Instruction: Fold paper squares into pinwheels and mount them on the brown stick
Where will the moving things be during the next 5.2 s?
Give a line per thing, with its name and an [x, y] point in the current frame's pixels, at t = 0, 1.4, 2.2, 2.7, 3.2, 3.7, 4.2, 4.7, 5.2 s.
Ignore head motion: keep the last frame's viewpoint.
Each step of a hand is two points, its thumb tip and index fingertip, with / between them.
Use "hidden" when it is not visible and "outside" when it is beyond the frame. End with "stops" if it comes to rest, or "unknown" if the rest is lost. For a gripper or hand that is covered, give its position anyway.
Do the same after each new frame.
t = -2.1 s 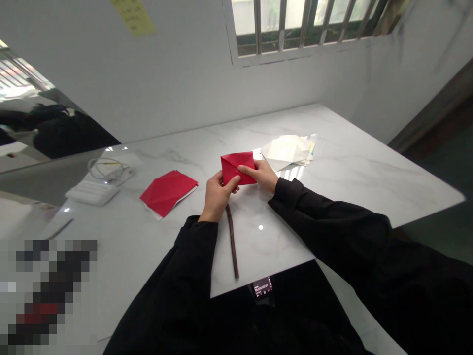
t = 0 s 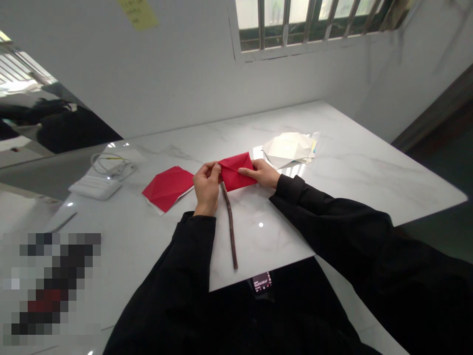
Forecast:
left hand: [222, 164]/[219, 166] [246, 175]/[237, 172] [246, 173]/[240, 178] [246, 172]/[239, 178] [244, 169]/[239, 175] [243, 169]/[237, 173] [240, 166]/[235, 173] stops
right hand: [235, 171]/[239, 175] [237, 165]/[241, 170] [239, 162]/[240, 161] [238, 166]/[240, 163] stops

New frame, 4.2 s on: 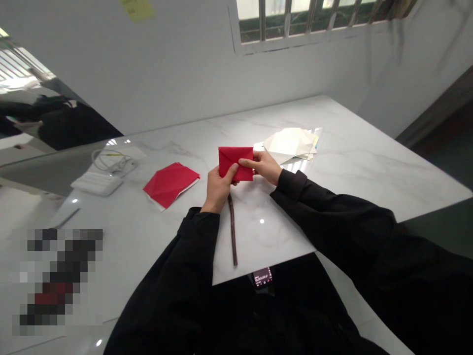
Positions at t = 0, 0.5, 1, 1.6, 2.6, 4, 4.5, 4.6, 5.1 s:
folded red paper pinwheel: [236, 164] [235, 163] [235, 163] [234, 163] [233, 168] [209, 167] [225, 169] [226, 169] [231, 172]
small metal thumbtack: hidden hidden hidden hidden hidden [250, 153] [241, 162] [240, 160] [233, 172]
left hand: [240, 162]/[235, 169] [237, 161]/[234, 170] [237, 161]/[233, 170] [235, 160]/[232, 169] [233, 161]/[231, 169] [206, 162]/[205, 169] [221, 163]/[221, 171] [223, 163]/[224, 171] [232, 166]/[231, 168]
right hand: [236, 160]/[238, 159] [236, 160]/[237, 160] [236, 161]/[237, 161] [232, 165]/[237, 166] [231, 172]/[237, 172] [247, 153]/[251, 154] [241, 160]/[243, 161] [238, 161]/[241, 163] [233, 173]/[236, 173]

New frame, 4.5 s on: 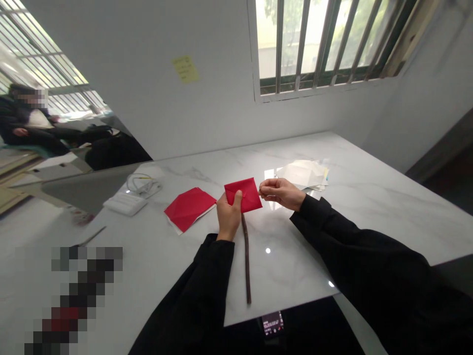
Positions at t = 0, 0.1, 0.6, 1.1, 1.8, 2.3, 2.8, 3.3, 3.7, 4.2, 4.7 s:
folded red paper pinwheel: [243, 195] [244, 195] [249, 198] [250, 197] [250, 193] [252, 191] [253, 193] stops
small metal thumbtack: [259, 190] [258, 188] [251, 198] [252, 198] [253, 193] stops
left hand: [240, 189]/[239, 197] [242, 190]/[242, 197] [250, 193]/[249, 195] [250, 193]/[251, 195] [252, 190]/[251, 191] [257, 192]/[253, 190] stops
right hand: [259, 189]/[261, 189] [257, 190]/[259, 190] [251, 200]/[253, 200] [251, 200]/[252, 200] [252, 195]/[254, 193] [254, 192]/[256, 191] [253, 193]/[258, 170] [254, 193]/[257, 185] stops

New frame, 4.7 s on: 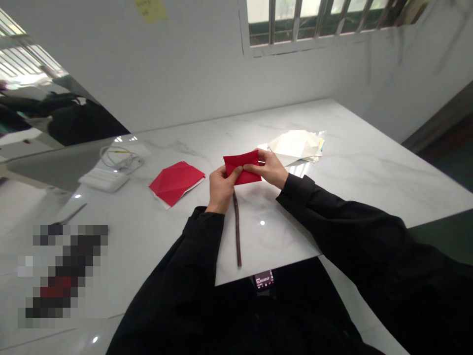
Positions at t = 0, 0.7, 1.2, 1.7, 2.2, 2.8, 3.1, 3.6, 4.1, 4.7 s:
folded red paper pinwheel: [242, 168] [243, 169] [243, 170] [243, 168] [240, 167] [253, 152] [248, 162] [247, 166] [250, 166] [255, 174]
brown wooden stick: [237, 222] [237, 222] [237, 222] [237, 222] [237, 222] [237, 222] [237, 222] [212, 214] [219, 220] [233, 222]
small metal thumbtack: [243, 167] [244, 167] [243, 168] [243, 167] [241, 167] [254, 152] [249, 162] [249, 166] [253, 166] hidden
left hand: [244, 164]/[242, 165] [245, 166]/[241, 165] [245, 166]/[242, 166] [242, 163]/[241, 163] [236, 162]/[236, 162] [218, 163]/[218, 163] [228, 178]/[222, 170] [226, 176]/[225, 169] [238, 172]/[235, 163] [246, 174]/[247, 165]
right hand: [242, 167]/[245, 160] [242, 168]/[249, 164] [243, 169]/[249, 164] [243, 168]/[247, 163] [242, 162]/[244, 160] [253, 153]/[254, 153] [249, 164]/[246, 162] [250, 166]/[245, 166] [252, 166]/[247, 165] [258, 174]/[252, 173]

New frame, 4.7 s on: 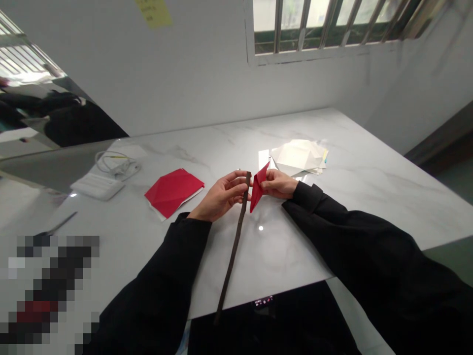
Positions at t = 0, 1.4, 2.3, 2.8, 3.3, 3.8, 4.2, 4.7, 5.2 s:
folded red paper pinwheel: [258, 186] [263, 183] [254, 173] [250, 172] [248, 174] [248, 175] [249, 173] [226, 159] [223, 155]
brown wooden stick: [236, 245] [232, 247] [225, 245] [223, 248] [220, 244] [218, 245] [218, 242] [223, 230] [236, 221]
left hand: [249, 187]/[250, 176] [258, 194]/[260, 173] [253, 179]/[254, 177] [250, 180]/[245, 177] [246, 178]/[243, 177] [245, 179]/[243, 179] [244, 177]/[244, 176] [223, 161]/[225, 166] [224, 164]/[222, 171]
right hand: [262, 187]/[255, 184] [261, 182]/[264, 178] [254, 174]/[251, 168] [249, 174]/[247, 167] [248, 176]/[246, 168] [248, 175]/[246, 168] [249, 174]/[248, 169] [237, 193]/[240, 201] [225, 217]/[237, 219]

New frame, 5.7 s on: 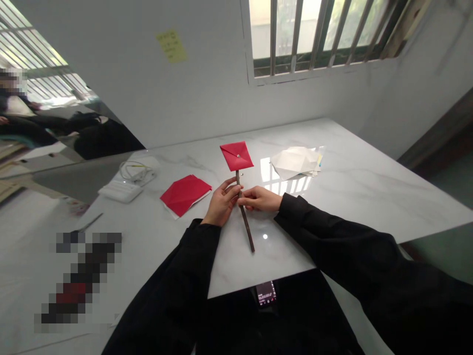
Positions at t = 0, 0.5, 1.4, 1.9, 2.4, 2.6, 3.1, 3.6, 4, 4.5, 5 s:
folded red paper pinwheel: [236, 156] [236, 159] [237, 160] [236, 159] [246, 162] [246, 162] [247, 162] [255, 164] [254, 163] stops
brown wooden stick: [242, 207] [247, 208] [246, 208] [245, 207] [246, 214] stops
small metal thumbtack: [238, 155] [236, 158] [237, 160] [236, 159] [245, 161] [246, 161] [247, 162] [255, 164] [254, 163] stops
left hand: [242, 187]/[238, 178] [248, 189]/[241, 182] [247, 189]/[240, 182] [247, 189]/[241, 182] [250, 194]/[246, 185] [250, 194]/[247, 185] [250, 195]/[247, 185] [252, 196]/[251, 187] [252, 195]/[250, 187] stops
right hand: [234, 203]/[248, 207] [257, 163]/[256, 162] [258, 163]/[256, 164] [258, 160]/[257, 179] [268, 154]/[263, 167] [269, 154]/[265, 164] [272, 152]/[268, 151] unknown

